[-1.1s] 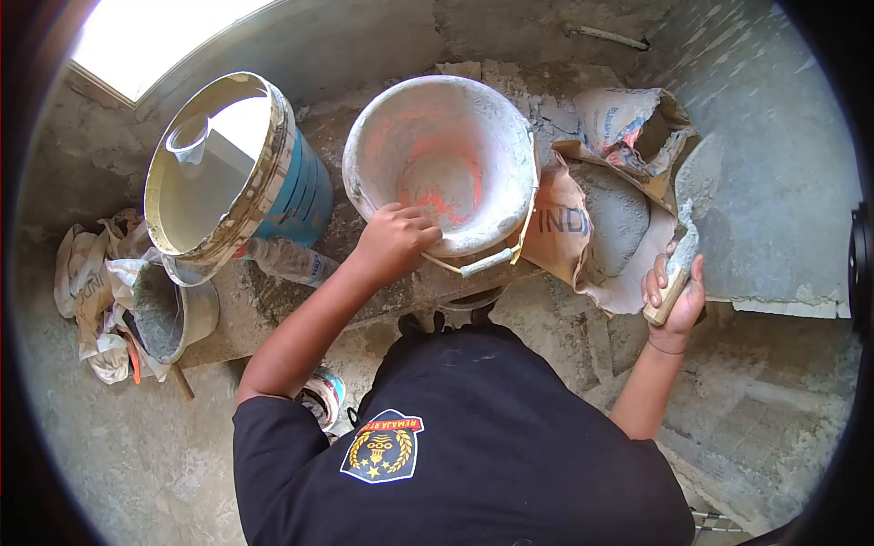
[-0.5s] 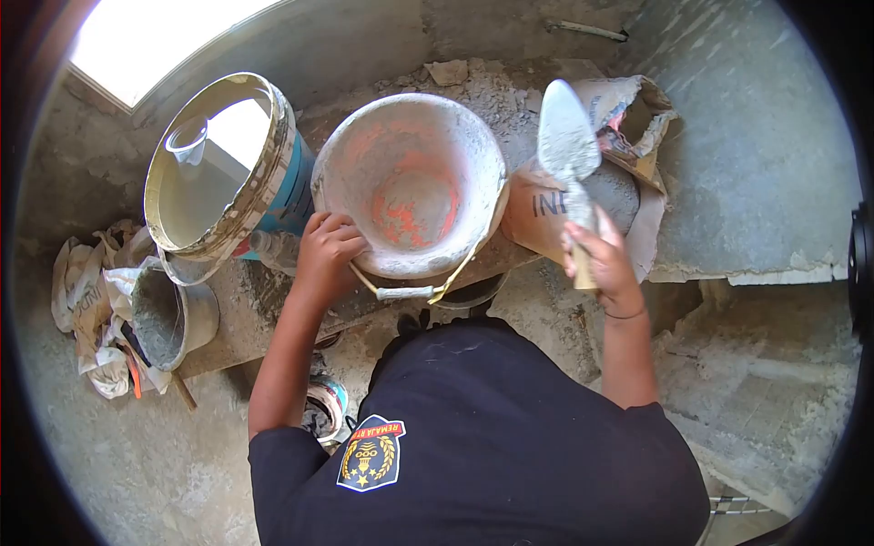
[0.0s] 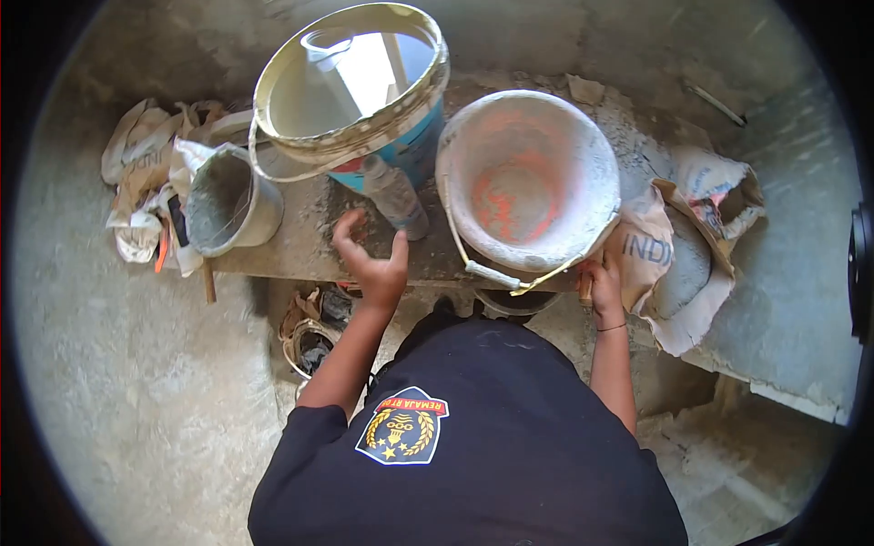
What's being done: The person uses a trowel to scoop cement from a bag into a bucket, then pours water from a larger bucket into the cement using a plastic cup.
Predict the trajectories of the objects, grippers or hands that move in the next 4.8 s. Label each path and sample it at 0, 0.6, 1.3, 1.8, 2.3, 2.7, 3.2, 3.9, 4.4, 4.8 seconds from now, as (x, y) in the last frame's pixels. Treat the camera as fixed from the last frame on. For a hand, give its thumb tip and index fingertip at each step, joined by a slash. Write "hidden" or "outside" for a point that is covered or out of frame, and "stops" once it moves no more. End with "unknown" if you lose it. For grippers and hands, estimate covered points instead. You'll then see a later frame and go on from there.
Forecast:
wooden-handled trowel: (586, 280) hidden hidden (569, 268) stops
clear plastic cup: (328, 49) (328, 49) (328, 49) (328, 49) (329, 49) (335, 44) (355, 37) (380, 48) (347, 22) (421, 21)
left hand: (398, 233)/(360, 213) (406, 205)/(369, 189) (394, 217)/(334, 194) (310, 53)/(281, 40) (335, 66)/(313, 59) (348, 55)/(328, 34) (370, 50)/(343, 27) (386, 33)/(392, 25) (345, 1)/outside outside
right hand: (583, 263)/(586, 243) (567, 242)/(577, 228) (583, 306)/(595, 290) (644, 320)/(650, 314) (673, 341)/(678, 334) (662, 337)/(665, 331) (658, 341)/(659, 335) (661, 344)/(662, 337) (660, 333)/(661, 328) (660, 334)/(662, 330)

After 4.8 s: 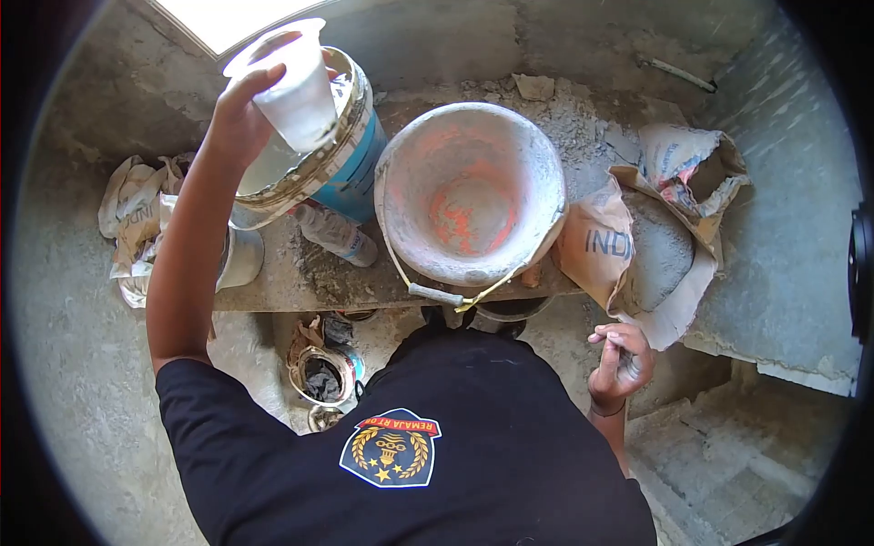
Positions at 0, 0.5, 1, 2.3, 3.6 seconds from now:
clear plastic cup: (289, 87) (408, 160) (460, 187) (396, 139) (256, 139)
left hand: (273, 66)/(308, 34) (431, 174)/(429, 121) (462, 215)/(472, 165) (435, 147)/(408, 104) (278, 155)/(225, 115)
right hand: (614, 338)/(613, 334) (620, 338)/(619, 334) (622, 340)/(621, 334) (611, 332)/(609, 329) (591, 316)/(593, 310)

